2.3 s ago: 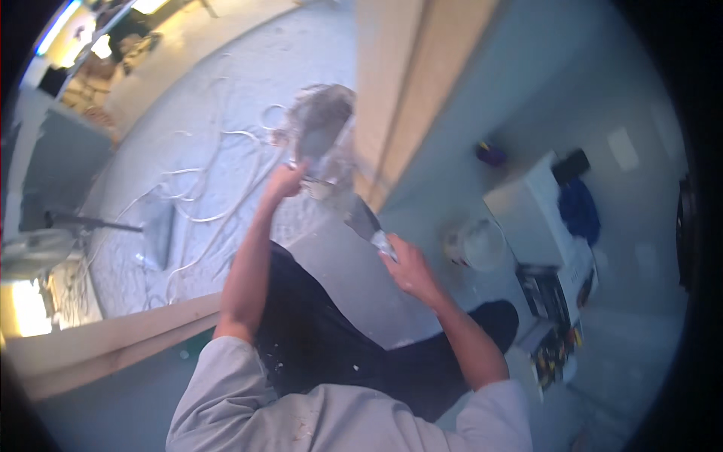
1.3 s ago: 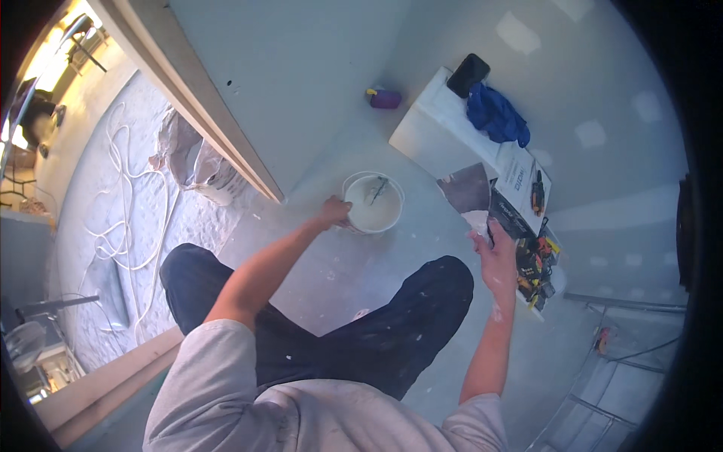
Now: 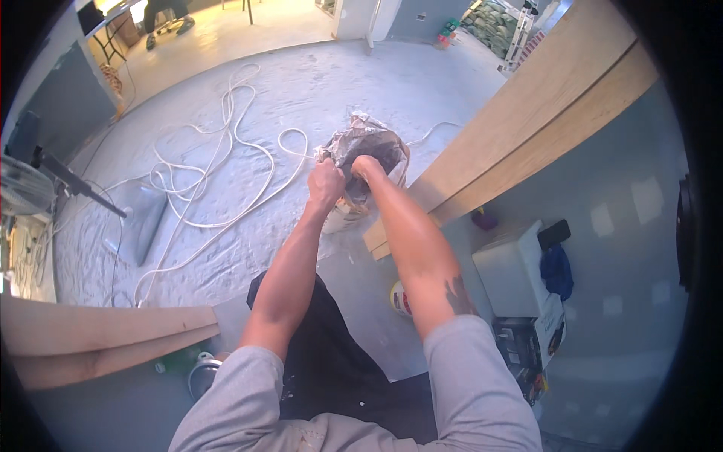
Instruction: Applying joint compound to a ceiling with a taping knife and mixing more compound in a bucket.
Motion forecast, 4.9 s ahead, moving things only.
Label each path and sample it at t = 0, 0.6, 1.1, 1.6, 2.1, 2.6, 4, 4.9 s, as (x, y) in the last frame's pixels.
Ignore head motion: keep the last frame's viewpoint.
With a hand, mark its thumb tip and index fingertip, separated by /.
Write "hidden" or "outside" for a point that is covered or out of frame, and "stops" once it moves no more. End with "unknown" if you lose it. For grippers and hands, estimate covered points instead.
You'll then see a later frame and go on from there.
wide taping knife: (399, 212) (343, 181) (341, 184) (343, 187) (344, 191) (376, 176) (376, 189) (423, 275)
open paper bag of compound powder: (364, 167) (350, 176) (340, 176) (391, 179) (337, 185) (363, 180) (347, 192) (347, 192)
left hand: (338, 167)/(333, 172) (328, 169)/(325, 167) (336, 175)/(333, 173) (393, 173)/(390, 167) (348, 182)/(343, 175) (360, 169)/(357, 162) (317, 147)/(324, 166) (317, 164)/(320, 186)
right hand: (356, 172)/(359, 171) (343, 187)/(346, 184) (342, 191)/(343, 187) (383, 193)/(387, 190) (350, 200)/(350, 196) (389, 184)/(388, 184) (384, 190)/(378, 196) (432, 284)/(425, 288)

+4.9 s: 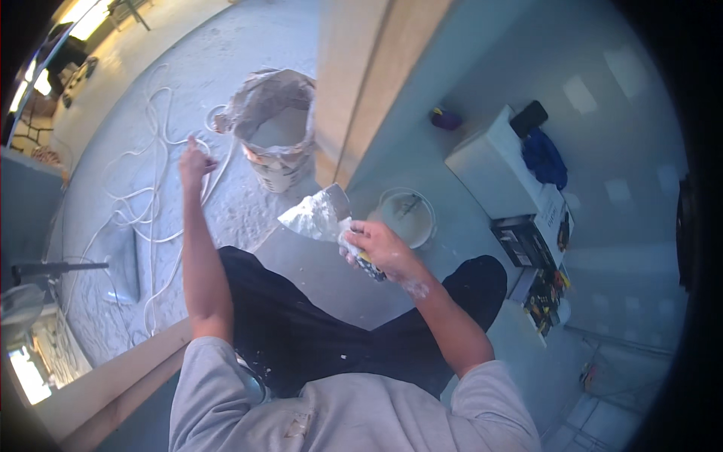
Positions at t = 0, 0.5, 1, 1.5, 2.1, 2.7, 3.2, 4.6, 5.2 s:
wide taping knife: (330, 223) (443, 221) (457, 228) (481, 233) (475, 213) (510, 234) (506, 237) (510, 234) (501, 240)
purple bottle with yellow tip: (446, 119) (446, 119) (446, 119) (446, 119) (446, 119) (455, 125) (452, 123) (460, 137) (457, 128)
left hand: (186, 137)/(202, 156) (357, 218)/(342, 236) (421, 226)/(412, 230) (448, 214)/(437, 217) (486, 144)/(479, 138) (469, 118)/(471, 115) (468, 117)/(469, 114) (475, 131)/(483, 126) (494, 152)/(500, 134)
right hand: (344, 231)/(338, 238) (450, 236)/(449, 232) (472, 245)/(470, 234) (504, 242)/(499, 233) (500, 222)/(494, 213) (516, 243)/(514, 239) (512, 245)/(511, 242) (515, 242)/(515, 240) (504, 250)/(508, 247)

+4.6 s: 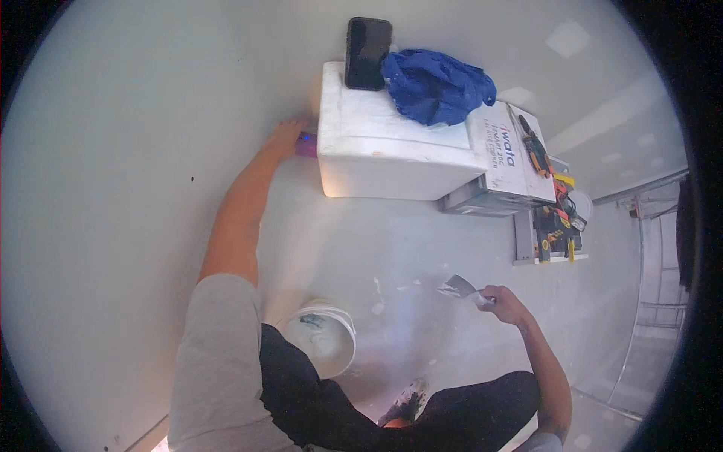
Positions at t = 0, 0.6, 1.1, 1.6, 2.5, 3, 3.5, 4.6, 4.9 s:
wide taping knife: (465, 292) (453, 272) (447, 289) (416, 316) stops
small white mixing bucket: (321, 339) (321, 339) (321, 339) (316, 346) (314, 353) (308, 351) (310, 350) (307, 355) (303, 351)
narrow putty knife: (311, 322) (311, 322) (311, 322) (310, 324) (320, 346) (301, 328) (311, 344) (315, 346) (309, 341)
purple bottle with yellow tip: (306, 145) (288, 138) stops
left hand: (298, 143)/(304, 119) (321, 210)/(303, 155) (316, 404)/(308, 390) outside/(279, 438) outside/(238, 441) outside/(235, 437) stops
right hand: (480, 305)/(479, 294) (471, 293)/(476, 280) (463, 314)/(471, 300) (321, 436)/(304, 433) outside (276, 447)/(267, 439) (285, 451)/(279, 444) (281, 449)/(273, 443) (282, 451)/(273, 443)

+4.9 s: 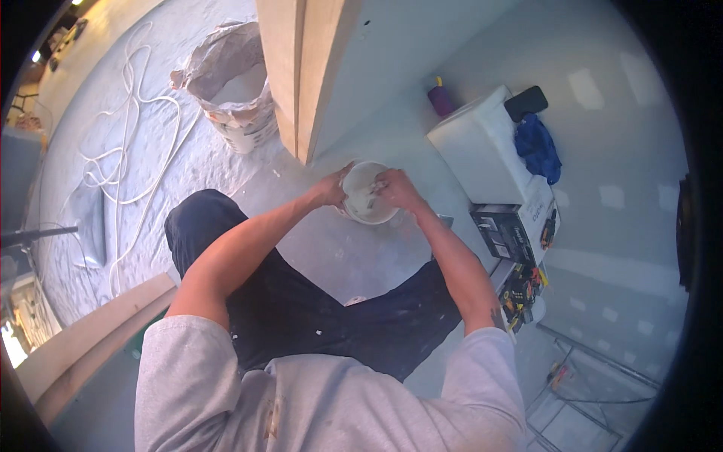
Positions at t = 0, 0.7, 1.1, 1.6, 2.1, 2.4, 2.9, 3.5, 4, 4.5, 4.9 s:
small white mixing bucket: (369, 192) (365, 194) (367, 196) (367, 197) (363, 195) (366, 196) (364, 193) (362, 194) (354, 196) (352, 197) (344, 197)
narrow putty knife: (374, 192) (371, 192) (381, 199) (379, 200) (369, 198) (364, 204) (378, 182) (372, 182) (360, 190) (366, 192) (352, 180)
left hand: (347, 195)/(357, 160) (339, 192)/(348, 159) (341, 195)/(351, 162) (343, 198)/(353, 164) (338, 194)/(347, 159) (338, 197)/(348, 163) (343, 197)/(349, 161) (337, 194)/(347, 161) (333, 199)/(342, 163) (327, 200)/(337, 163) (323, 199)/(331, 162)
right hand: (382, 197)/(379, 188) (375, 189)/(368, 186) (390, 194)/(386, 192) (388, 204)/(386, 197) (373, 197)/(373, 195) (368, 199)/(368, 196) (380, 190)/(378, 184) (377, 190)/(376, 186) (376, 203)/(364, 192) (369, 196)/(366, 192) (359, 192)/(355, 184)

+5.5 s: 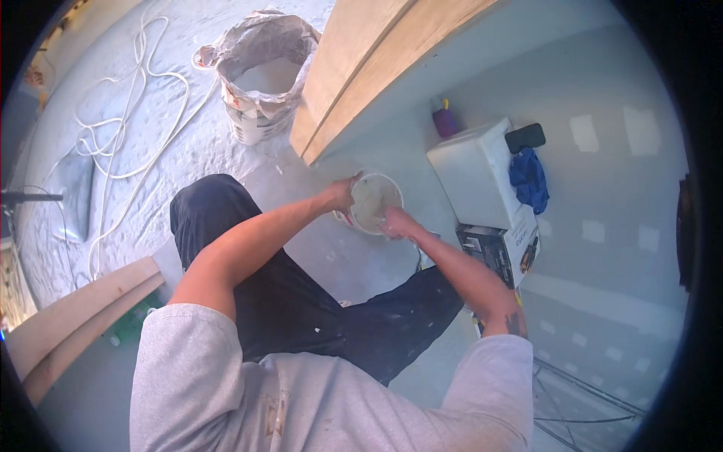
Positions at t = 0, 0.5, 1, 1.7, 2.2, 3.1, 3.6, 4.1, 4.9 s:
small white mixing bucket: (373, 203) (372, 204) (369, 203) (361, 198) (372, 203) (371, 204) (379, 204) (379, 210) (395, 222)
narrow putty knife: (382, 214) (381, 189) (366, 188) (367, 182) (384, 193) (384, 193) (382, 207) (382, 195) (404, 201)
left hand: (349, 200)/(362, 170) (352, 201)/(354, 176) (349, 198)/(353, 173) (346, 193)/(349, 169) (353, 197)/(357, 173) (355, 199)/(359, 175) (361, 201)/(365, 178) (359, 204)/(364, 181) (367, 214)/(381, 191)
right hand: (383, 218)/(386, 215) (386, 189)/(390, 186) (377, 194)/(377, 191) (377, 193)/(377, 191) (394, 195)/(392, 189) (384, 199)/(383, 191) (384, 207)/(384, 199) (393, 198)/(389, 195) (409, 206)/(409, 205)

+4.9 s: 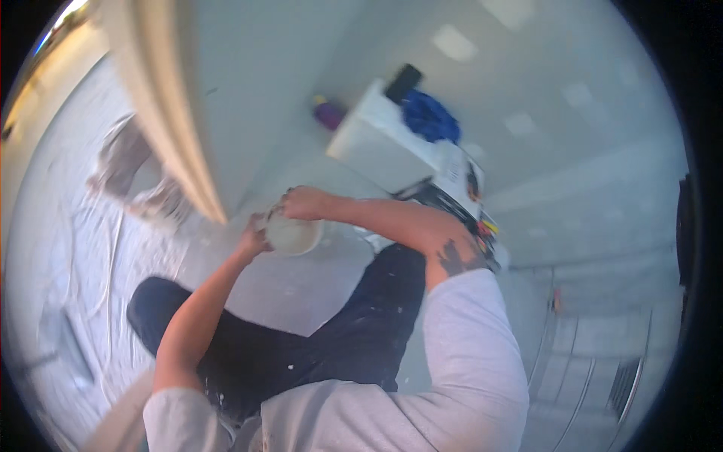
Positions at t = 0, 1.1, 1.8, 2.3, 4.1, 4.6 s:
small white mixing bucket: (293, 229) (283, 219) (291, 216) (376, 234) stops
narrow putty knife: (276, 211) (325, 229) (333, 223) (521, 193) hidden hidden
left hand: (260, 238)/(259, 211) (260, 235)/(257, 224) (263, 215)/(262, 192) (350, 247)/(334, 223) (662, 269)/(659, 265) unknown
right hand: (283, 213)/(284, 212) (356, 238)/(337, 230) (355, 226)/(354, 228) (535, 208)/(525, 207) unknown

